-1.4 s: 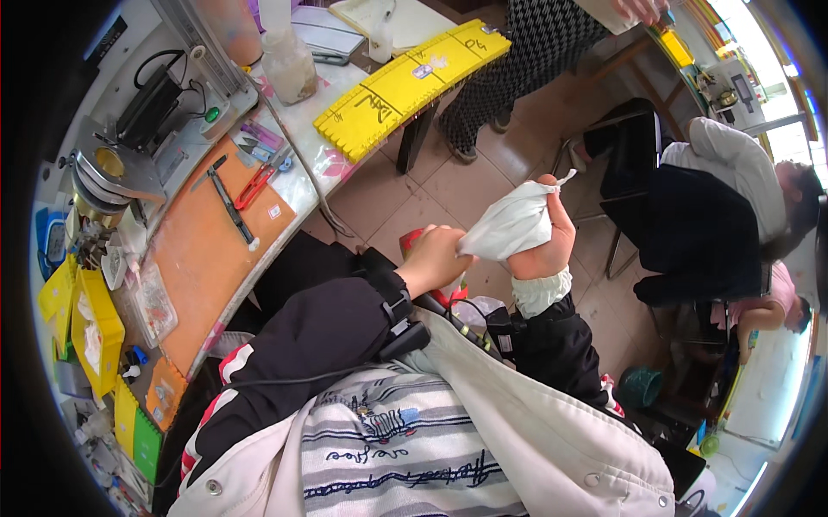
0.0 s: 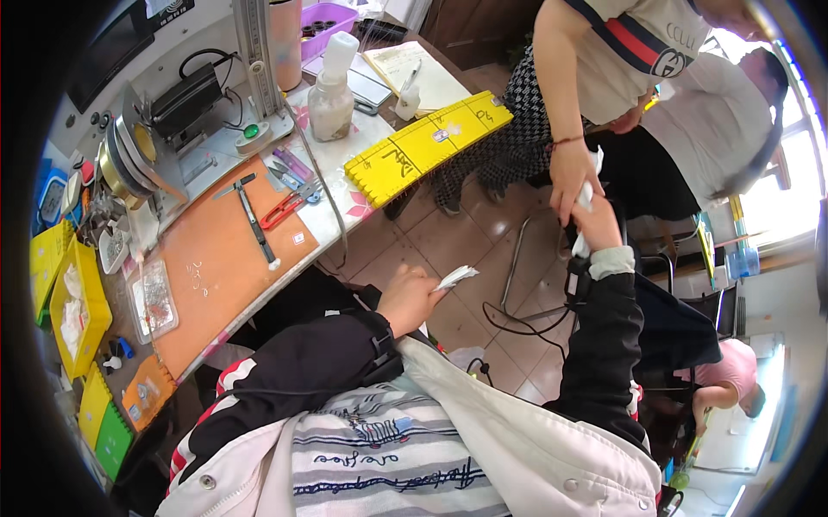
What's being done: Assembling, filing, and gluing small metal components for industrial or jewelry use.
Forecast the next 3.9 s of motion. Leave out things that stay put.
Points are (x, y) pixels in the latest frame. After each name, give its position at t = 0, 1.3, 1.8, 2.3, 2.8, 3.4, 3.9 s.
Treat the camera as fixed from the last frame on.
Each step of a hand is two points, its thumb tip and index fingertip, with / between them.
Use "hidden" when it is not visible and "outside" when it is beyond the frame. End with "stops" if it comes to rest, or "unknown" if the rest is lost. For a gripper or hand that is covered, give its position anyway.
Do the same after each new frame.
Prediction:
left hand: (442, 290)/(432, 291) (390, 295)/(388, 274) (354, 308)/(355, 285) (303, 343)/(300, 314) (200, 381)/(189, 349) (54, 279)/(49, 265) (111, 198)/(98, 182)
right hand: (570, 203)/(567, 202) (420, 316)/(423, 312) (407, 341)/(411, 343) (392, 333)/(397, 331) (413, 261)/(404, 253) (253, 221)/(242, 209) (201, 150)/(185, 114)

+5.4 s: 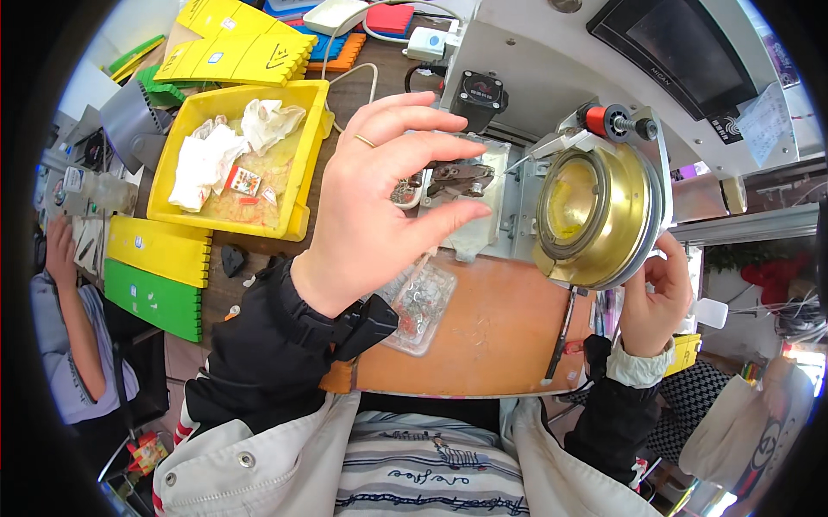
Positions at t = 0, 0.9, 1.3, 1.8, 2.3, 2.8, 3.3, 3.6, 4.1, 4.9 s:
left hand: (460, 206)/(473, 149) (442, 172)/(445, 164) (424, 159)/(426, 155) (398, 151)/(391, 145) (401, 160)/(399, 160) (364, 133)/(376, 87) (403, 188)/(447, 144) (411, 185)/(456, 144) (423, 189)/(469, 148) (367, 194)/(378, 121)
right hand: (630, 254)/(646, 232) (636, 257)/(650, 233) (640, 245)/(647, 240) (632, 241)/(639, 230) (657, 262)/(675, 239) (675, 301)/(695, 285) (666, 265)/(686, 250) (669, 258)/(669, 261) (669, 263)/(665, 263) (563, 355)/(563, 345)

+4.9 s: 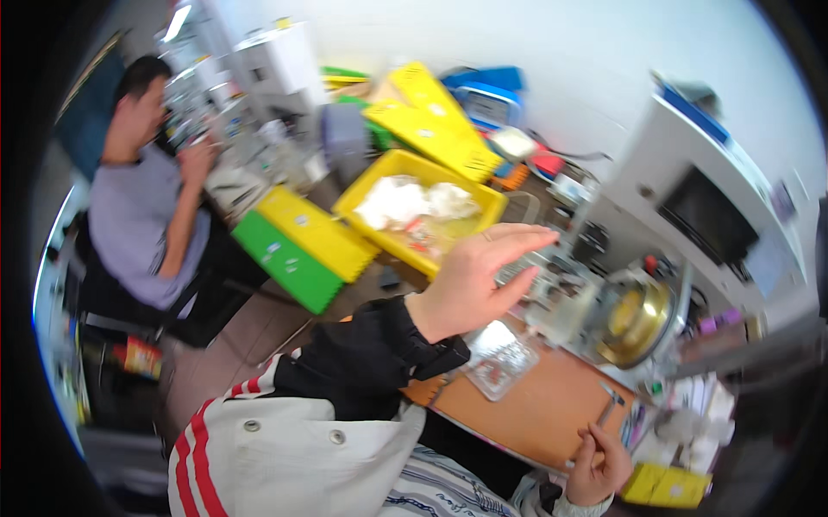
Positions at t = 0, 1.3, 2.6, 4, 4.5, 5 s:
left hand: (532, 270)/(553, 236) (429, 317)/(427, 312) (583, 203)/(594, 211) (562, 343)/(571, 334) (590, 277)/(600, 274) (555, 314)/(581, 319)
right hand: (594, 438)/(596, 429) (590, 422)/(586, 408) (595, 293)/(596, 281) (584, 314)/(572, 316) (597, 289)/(593, 290) (587, 312)/(576, 312)

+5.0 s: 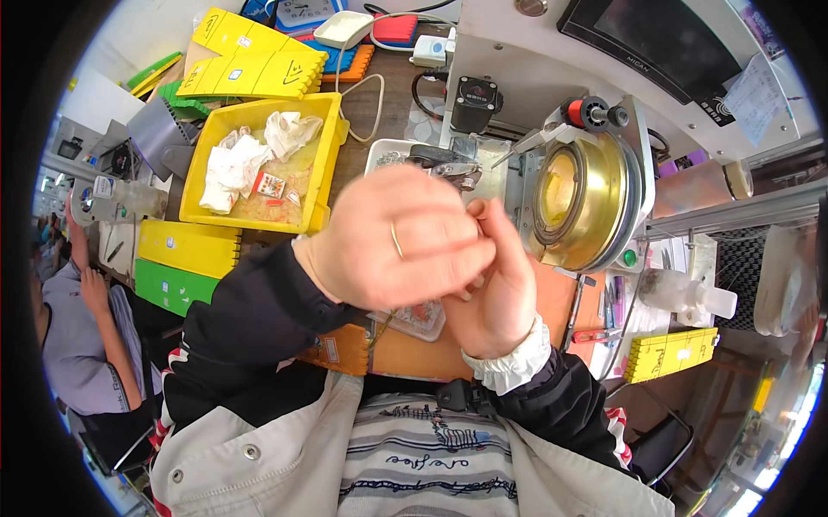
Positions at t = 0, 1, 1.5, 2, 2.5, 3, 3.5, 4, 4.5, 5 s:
thin glue brush with white tip: (380, 328) (399, 326) (406, 325) (514, 291) (512, 296) (541, 268) (519, 260) (455, 273) stops
left hand: (443, 234)/(480, 234) (464, 240)/(491, 228) (456, 234)/(476, 222) (464, 227)/(482, 225) (457, 236)/(479, 231) (458, 236)/(476, 230) (459, 238)/(474, 231) (450, 223)/(467, 221) (463, 216)/(474, 218) (467, 239)/(479, 237)
right hand: (492, 206)/(476, 211) (467, 317)/(452, 290) (440, 309)/(430, 288) (504, 286)/(507, 257) (507, 289)/(497, 261) (551, 318)/(548, 275) (536, 295)/(532, 257) (497, 299)/(477, 250) (622, 297)/(631, 261) (581, 341)/(597, 321)

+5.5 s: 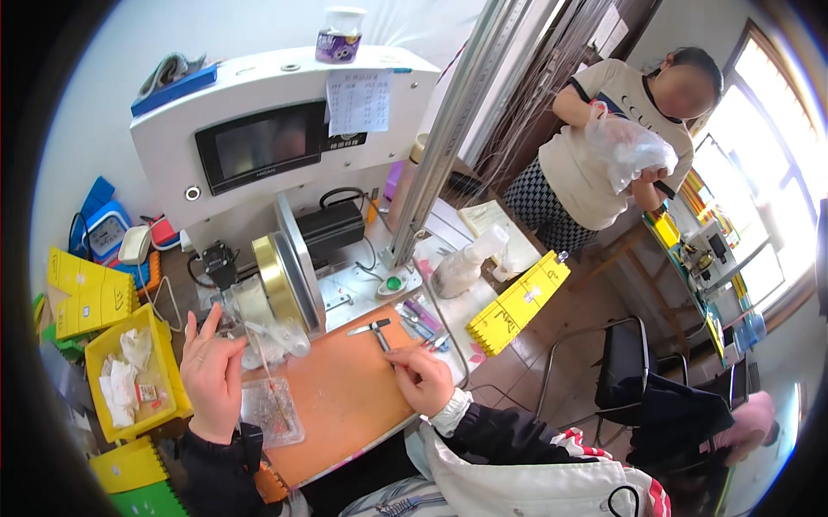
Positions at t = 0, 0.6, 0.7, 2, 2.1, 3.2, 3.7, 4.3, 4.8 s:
left hand: (231, 346)/(236, 349) (234, 351)/(238, 354) (228, 357)/(233, 358) (253, 363)/(254, 350) (254, 363)/(254, 350) (253, 360)/(255, 350) (251, 359)/(255, 349) (243, 354)/(251, 344) (232, 341)/(239, 336)
right hand: (400, 367)/(391, 356) (398, 374)/(388, 369) (394, 376)/(385, 371) (419, 382)/(413, 379) (419, 383)/(414, 378) (420, 382)/(414, 380) (419, 378)/(411, 379) (419, 374)/(409, 367) (404, 361)/(398, 339)

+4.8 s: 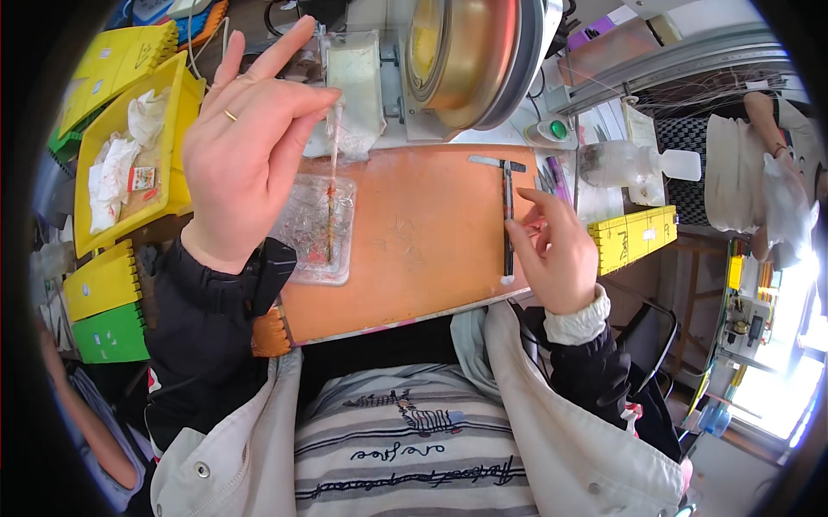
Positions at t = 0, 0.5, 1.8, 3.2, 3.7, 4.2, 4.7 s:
black utility knife: (508, 222) (520, 226) (601, 341) (529, 407) (546, 375) (530, 299) (521, 367)
left hand: (303, 99)/(323, 92) (304, 103)/(323, 94) (65, 199)/(72, 144) (453, 393)/(468, 380) (474, 402)/(491, 415) (407, 394)/(421, 425) (427, 345)/(448, 322)
right hand: (520, 228)/(529, 197) (532, 215)/(523, 190) (627, 331)/(621, 280) (488, 426)/(517, 336) (538, 334)/(520, 295) (570, 275)/(540, 260) (524, 349)/(519, 325)

